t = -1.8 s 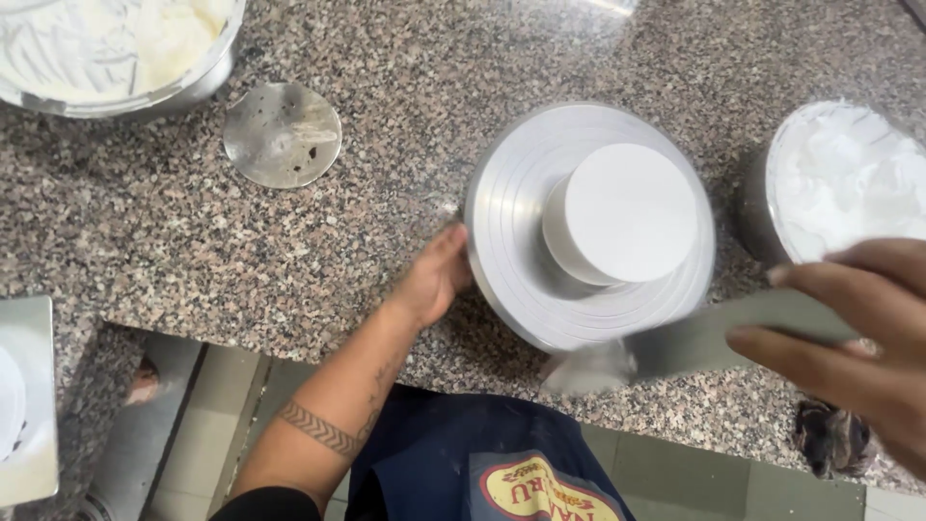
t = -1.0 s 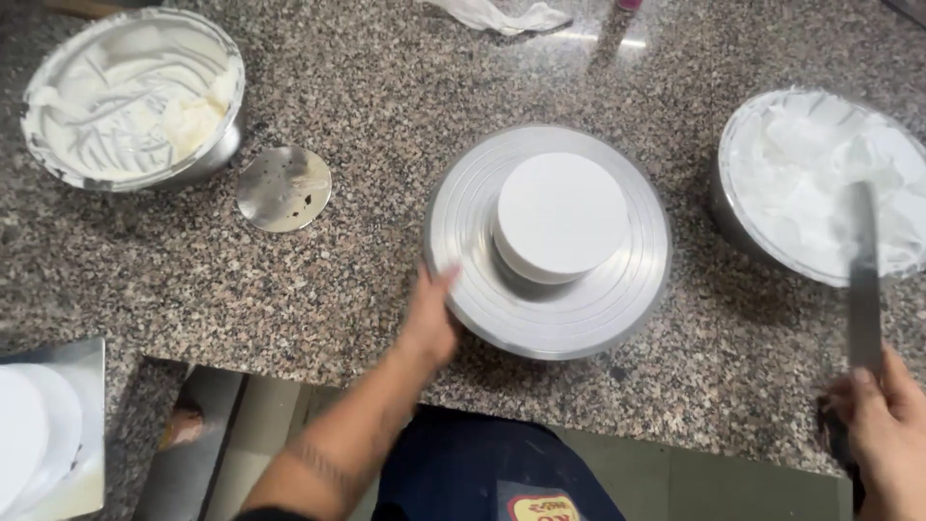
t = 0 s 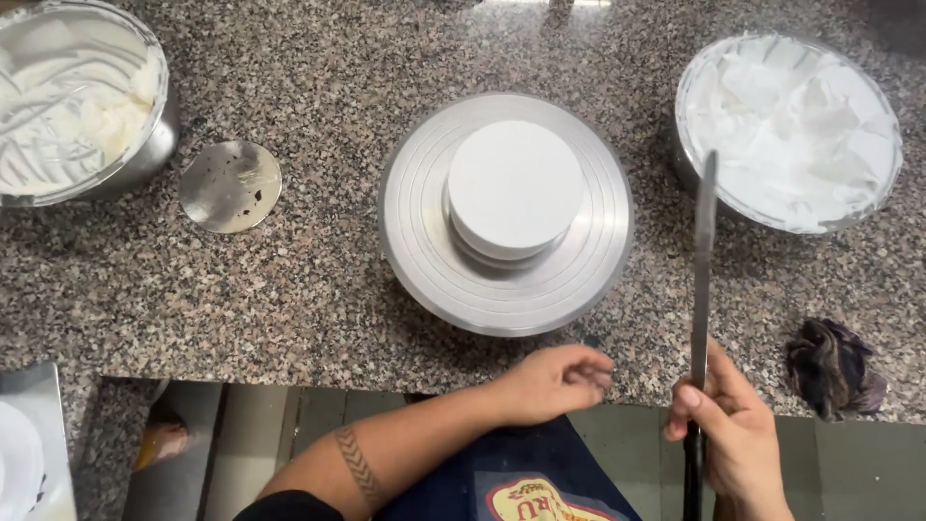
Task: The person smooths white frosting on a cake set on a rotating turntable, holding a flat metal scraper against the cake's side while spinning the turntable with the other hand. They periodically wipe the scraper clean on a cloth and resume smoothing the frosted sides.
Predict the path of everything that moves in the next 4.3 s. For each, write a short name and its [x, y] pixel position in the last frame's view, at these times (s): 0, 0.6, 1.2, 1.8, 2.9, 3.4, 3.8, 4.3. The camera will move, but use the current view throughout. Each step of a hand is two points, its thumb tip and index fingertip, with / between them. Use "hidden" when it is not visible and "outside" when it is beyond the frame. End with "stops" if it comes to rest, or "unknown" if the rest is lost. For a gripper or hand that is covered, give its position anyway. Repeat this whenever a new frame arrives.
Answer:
long metal icing spatula with black handle: [700, 326] [635, 335] [631, 336] [629, 336] [616, 332] [611, 331] [603, 327] [596, 325]
left hand: [590, 401]/[603, 372] [634, 408]/[655, 386] [634, 408]/[650, 388] [628, 404]/[654, 379] [618, 399]/[639, 380] [611, 396]/[633, 376] [607, 393]/[627, 374] [602, 390]/[623, 371]
right hand: [686, 391]/[692, 340] [646, 421]/[651, 359] [640, 418]/[648, 358] [638, 417]/[646, 356] [628, 413]/[635, 351] [625, 412]/[629, 349] [619, 407]/[620, 344] [615, 406]/[614, 342]

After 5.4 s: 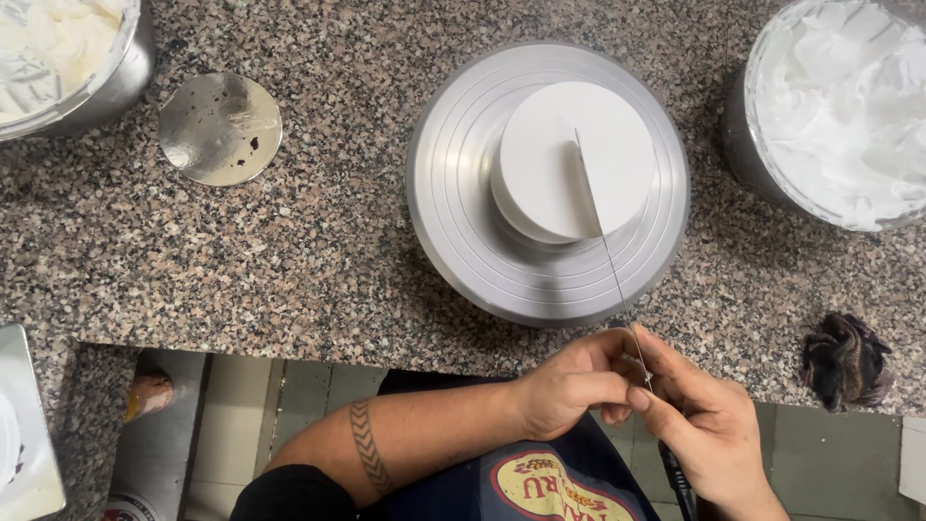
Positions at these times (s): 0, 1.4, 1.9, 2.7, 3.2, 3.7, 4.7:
long metal icing spatula with black handle: [628, 314] [823, 281] [770, 328] [766, 269] [743, 276] [721, 271] [708, 264]
round metal cake turntable: [548, 185] [567, 191] [554, 162] [570, 163] [566, 161] [585, 164] [579, 169]
white frosted cake: [574, 162] [573, 158] [549, 120] [565, 124] [563, 122] [588, 124] [581, 130]
left hand: [631, 386]/[654, 367] [535, 305]/[547, 312] [434, 109]/[440, 81] [469, 270]/[491, 259] [454, 251]/[466, 232] [497, 268]/[512, 255] [460, 253]/[463, 228]
right hand: [640, 401]/[639, 335] [789, 314]/[821, 282] [759, 360]/[750, 346] [768, 315]/[803, 253] [749, 315]/[774, 254] [723, 312]/[754, 253] [711, 309]/[745, 249]

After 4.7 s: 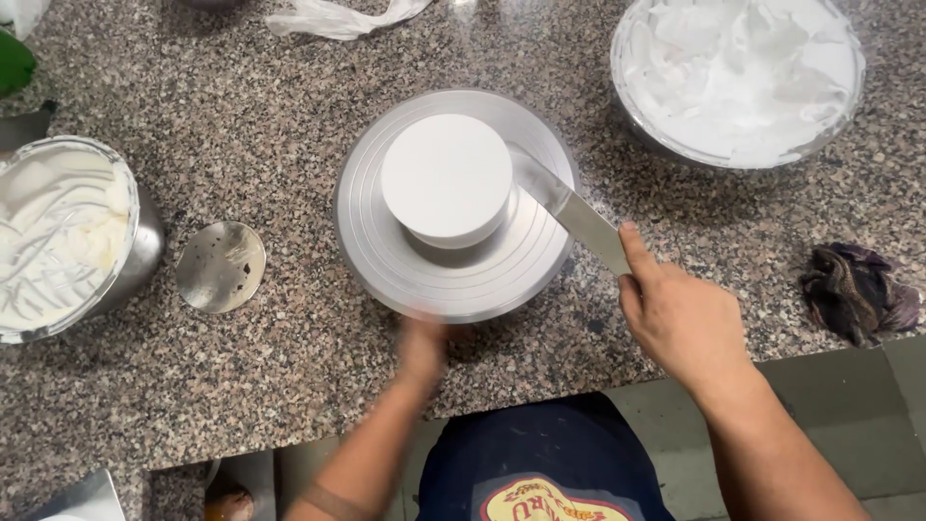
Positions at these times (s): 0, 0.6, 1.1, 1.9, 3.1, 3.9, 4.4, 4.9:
long metal icing spatula with black handle: [605, 243] [630, 254] [773, 249] [705, 260] [547, 351] [541, 350] stops
left hand: [413, 302]/[422, 282] [484, 343]/[495, 320] [450, 312]/[455, 307] [541, 377]/[547, 363] [569, 496]/[591, 460] [562, 516]/[583, 460] stops
right hand: [624, 280]/[629, 220] [650, 295]/[659, 235] [759, 302]/[775, 265] [682, 324]/[696, 289] [597, 362]/[531, 348] [586, 363]/[525, 351] stops

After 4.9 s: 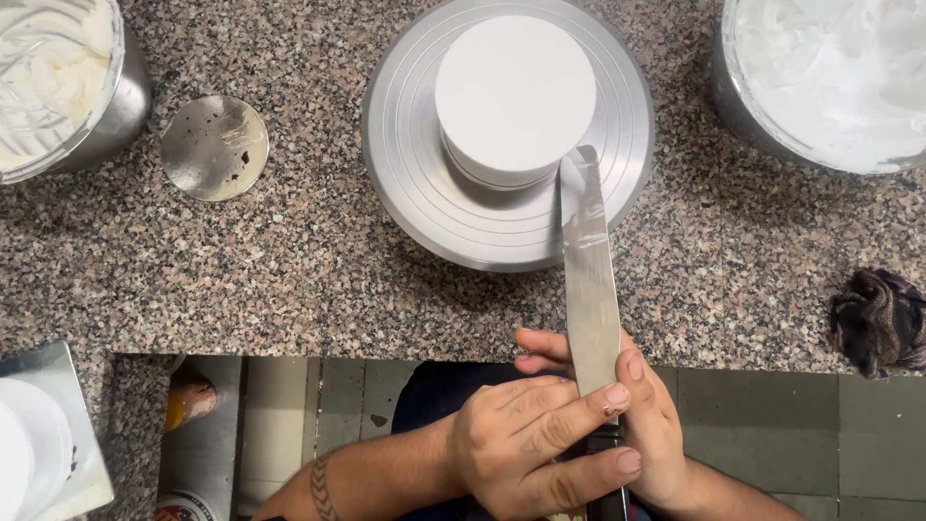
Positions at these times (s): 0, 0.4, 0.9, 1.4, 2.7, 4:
long metal icing spatula with black handle: [593, 321] [610, 325] [764, 289] [776, 310] [733, 319] [722, 341]
round metal cake turntable: [506, 132] [506, 132] [514, 160] [513, 158] [512, 168] [512, 168]
white frosted cake: [515, 98] [515, 98] [512, 125] [506, 123] [511, 134] [511, 134]
dark crumpled cloth: [877, 321] [877, 321] [877, 321] [877, 321] [659, 346] [862, 277]
left hand: [596, 507]/[633, 455] [607, 505]/[645, 456] [521, 291]/[534, 288] [516, 280]/[531, 279] [627, 412]/[607, 402] [575, 424]/[560, 402]
right hand: [639, 345]/[557, 319] [652, 346]/[578, 319] [762, 308]/[751, 299] [756, 349]/[745, 331] [649, 377]/[634, 352] [641, 433]/[632, 329]

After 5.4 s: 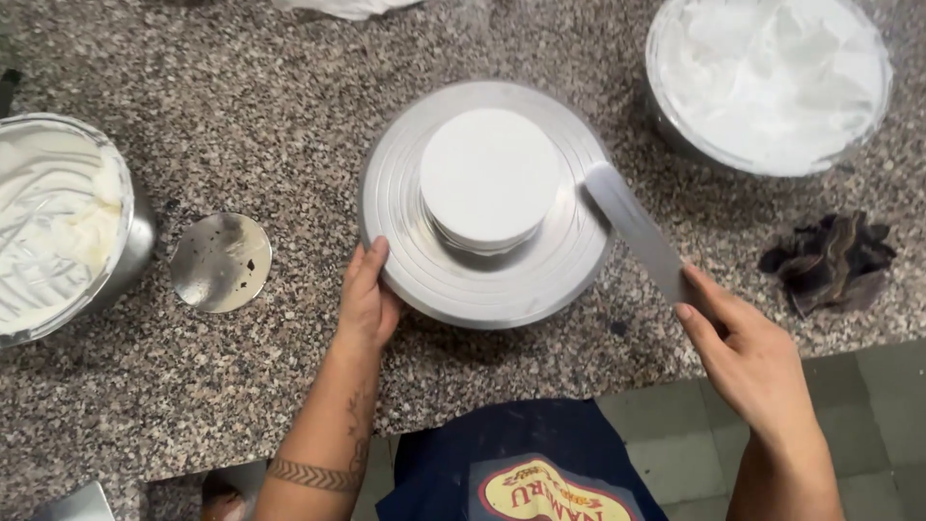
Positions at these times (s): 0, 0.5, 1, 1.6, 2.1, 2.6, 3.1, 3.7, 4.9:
long metal icing spatula with black handle: [668, 271] [652, 283] [655, 286] [652, 297] [649, 302] [647, 306] [647, 310] [639, 317] [745, 321]
left hand: [379, 242]/[390, 223] [407, 287]/[425, 267] [429, 311]/[450, 304] [449, 325]/[471, 317] [458, 332]/[486, 324] [466, 337]/[490, 320] [468, 338]/[491, 315] [471, 339]/[493, 319] [465, 321]/[481, 313]
right hand: [684, 310]/[696, 269] [668, 314]/[671, 273] [673, 317]/[670, 276] [671, 328]/[668, 288] [663, 333]/[666, 293] [665, 340]/[665, 299] [664, 345]/[662, 303] [656, 348]/[651, 304] [750, 338]/[741, 319]

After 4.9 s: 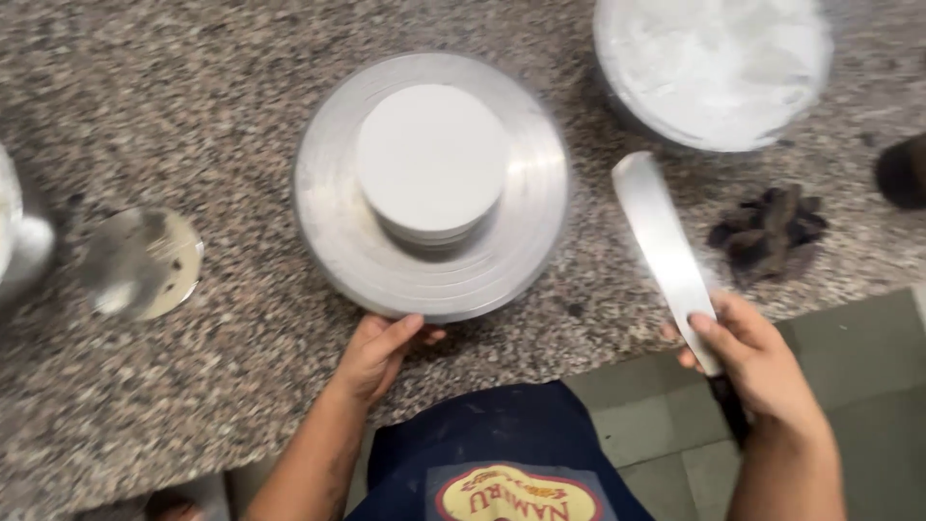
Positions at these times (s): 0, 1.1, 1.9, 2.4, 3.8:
long metal icing spatula with black handle: [692, 304] [609, 323] [605, 317] [603, 315] [654, 284]
left hand: [415, 318]/[432, 308] [372, 305]/[388, 288] [372, 310]/[391, 294] [374, 310]/[393, 295] [386, 313]/[404, 297]
right hand: [696, 320]/[688, 301] [631, 357]/[603, 312] [626, 352]/[597, 307] [624, 351]/[597, 306] [681, 332]/[671, 289]

